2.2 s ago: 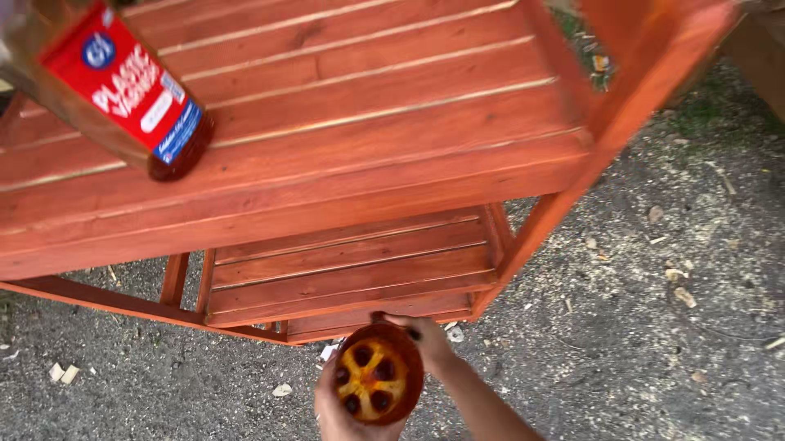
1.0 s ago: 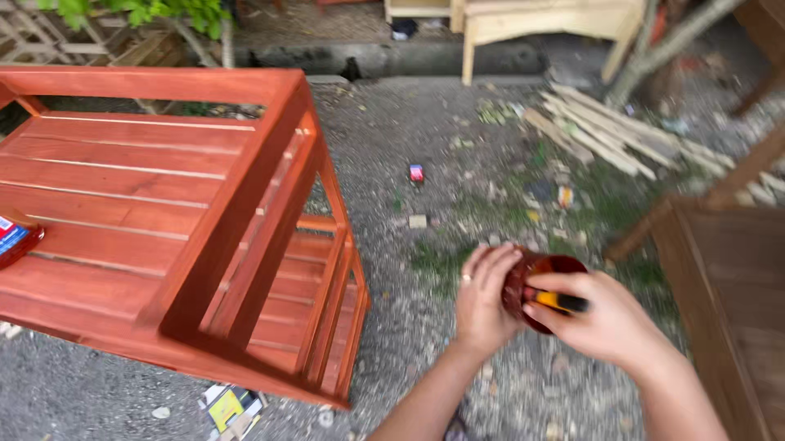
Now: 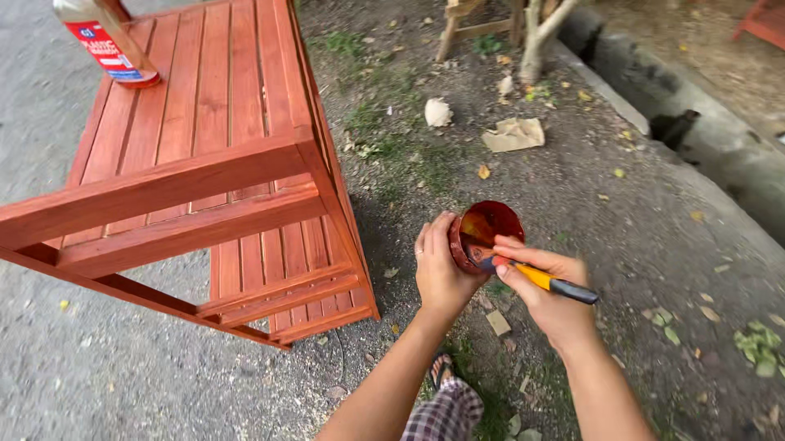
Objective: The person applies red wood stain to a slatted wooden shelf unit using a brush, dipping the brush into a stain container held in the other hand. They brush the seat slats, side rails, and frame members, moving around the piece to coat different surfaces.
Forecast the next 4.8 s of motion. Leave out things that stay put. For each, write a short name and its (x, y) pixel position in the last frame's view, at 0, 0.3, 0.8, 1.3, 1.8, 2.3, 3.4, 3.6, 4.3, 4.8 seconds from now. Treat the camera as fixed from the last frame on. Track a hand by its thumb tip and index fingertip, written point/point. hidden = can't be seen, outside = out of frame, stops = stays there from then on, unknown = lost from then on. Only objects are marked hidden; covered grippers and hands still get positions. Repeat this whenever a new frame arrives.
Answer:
cut plastic bottle cup of stain: (486, 238) (483, 184) (438, 164) (400, 228) (437, 304) (435, 267) (433, 285) (424, 266) (402, 223) (401, 208)
paintbrush with yellow and black handle: (527, 272) (550, 197) (501, 144) (428, 169) (381, 262) (367, 166) (377, 271) (367, 223) (357, 208) (355, 143)
left hand: (492, 263)/(454, 215) (489, 205)/(447, 168) (445, 180)/(418, 156) (420, 226)/(378, 242) (447, 292)/(422, 327) (441, 251)/(429, 291) (439, 267)/(425, 309) (429, 251)/(416, 287) (402, 226)/(393, 252) (397, 213)/(385, 237)
right hand: (503, 270)/(500, 250) (531, 193)/(534, 183) (488, 145)/(481, 141) (422, 173)/(406, 168) (377, 272)/(366, 267) (359, 172)/(354, 167) (371, 278)/(361, 273) (365, 230)/(354, 228) (347, 205)/(348, 206) (343, 143)/(333, 139)

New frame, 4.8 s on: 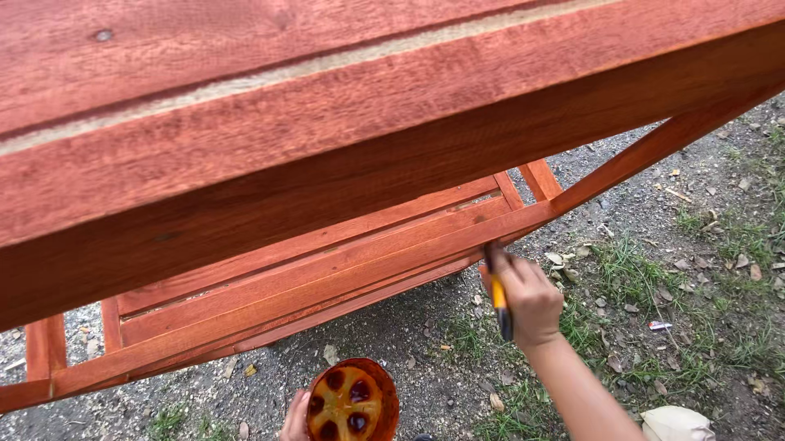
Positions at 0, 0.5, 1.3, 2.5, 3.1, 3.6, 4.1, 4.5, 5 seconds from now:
cut plastic bottle cup of stain: (352, 402) (361, 399) outside outside outside outside outside outside outside
paintbrush with yellow and black handle: (498, 289) (533, 278) (314, 350) outside outside outside outside outside outside
left hand: (350, 389)/(272, 382) (367, 390)/(290, 380) outside outside outside outside outside outside outside
right hand: (496, 266)/(497, 246) (496, 263)/(502, 242) (307, 338)/(302, 308) outside outside outside outside outside outside

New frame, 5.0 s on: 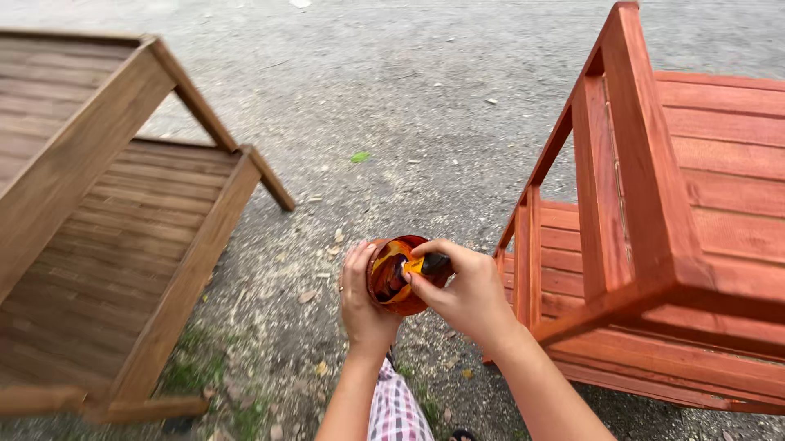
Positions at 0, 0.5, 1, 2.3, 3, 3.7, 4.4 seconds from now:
cut plastic bottle cup of stain: (399, 276) (395, 180) (428, 112) (645, 60) (745, 138) (650, 212) (596, 297)
paintbrush with yellow and black handle: (415, 267) (399, 175) (436, 99) (678, 50) (759, 135) (641, 199) (573, 283)
left hand: (411, 286)/(372, 247) (399, 190)/(385, 149) (435, 138)/(431, 86) (624, 76)/(678, 41) (728, 142)/outside (658, 218)/(673, 225) (593, 290)/(617, 306)
right hand: (408, 276)/(416, 252) (384, 177)/(401, 164) (429, 97)/(442, 92) (684, 38)/(693, 52) (768, 126)/(783, 146) (646, 197)/(655, 206) (580, 280)/(582, 293)

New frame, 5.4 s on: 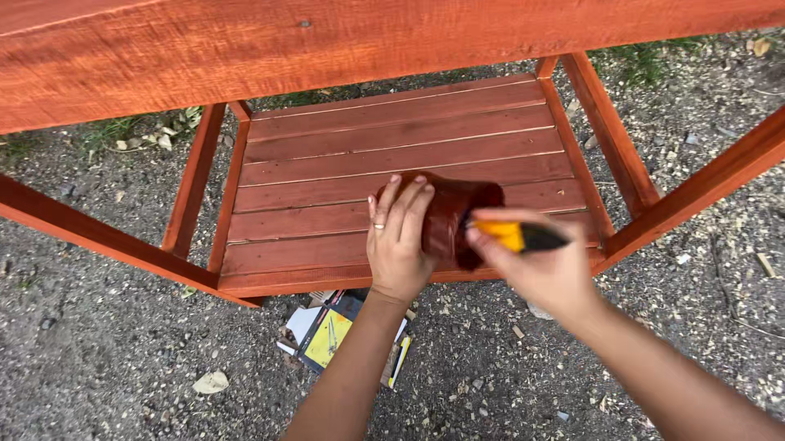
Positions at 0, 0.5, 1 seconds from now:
cut plastic bottle cup of stain: (448, 220) (396, 195) (240, 256)
paintbrush with yellow and black handle: (505, 234) (577, 249) (373, 251)
left hand: (430, 239)/(429, 189) (406, 238)/(355, 176) (285, 296)/(204, 243)
right hand: (477, 235)/(478, 211) (585, 248)/(584, 244) (371, 252)/(372, 247)

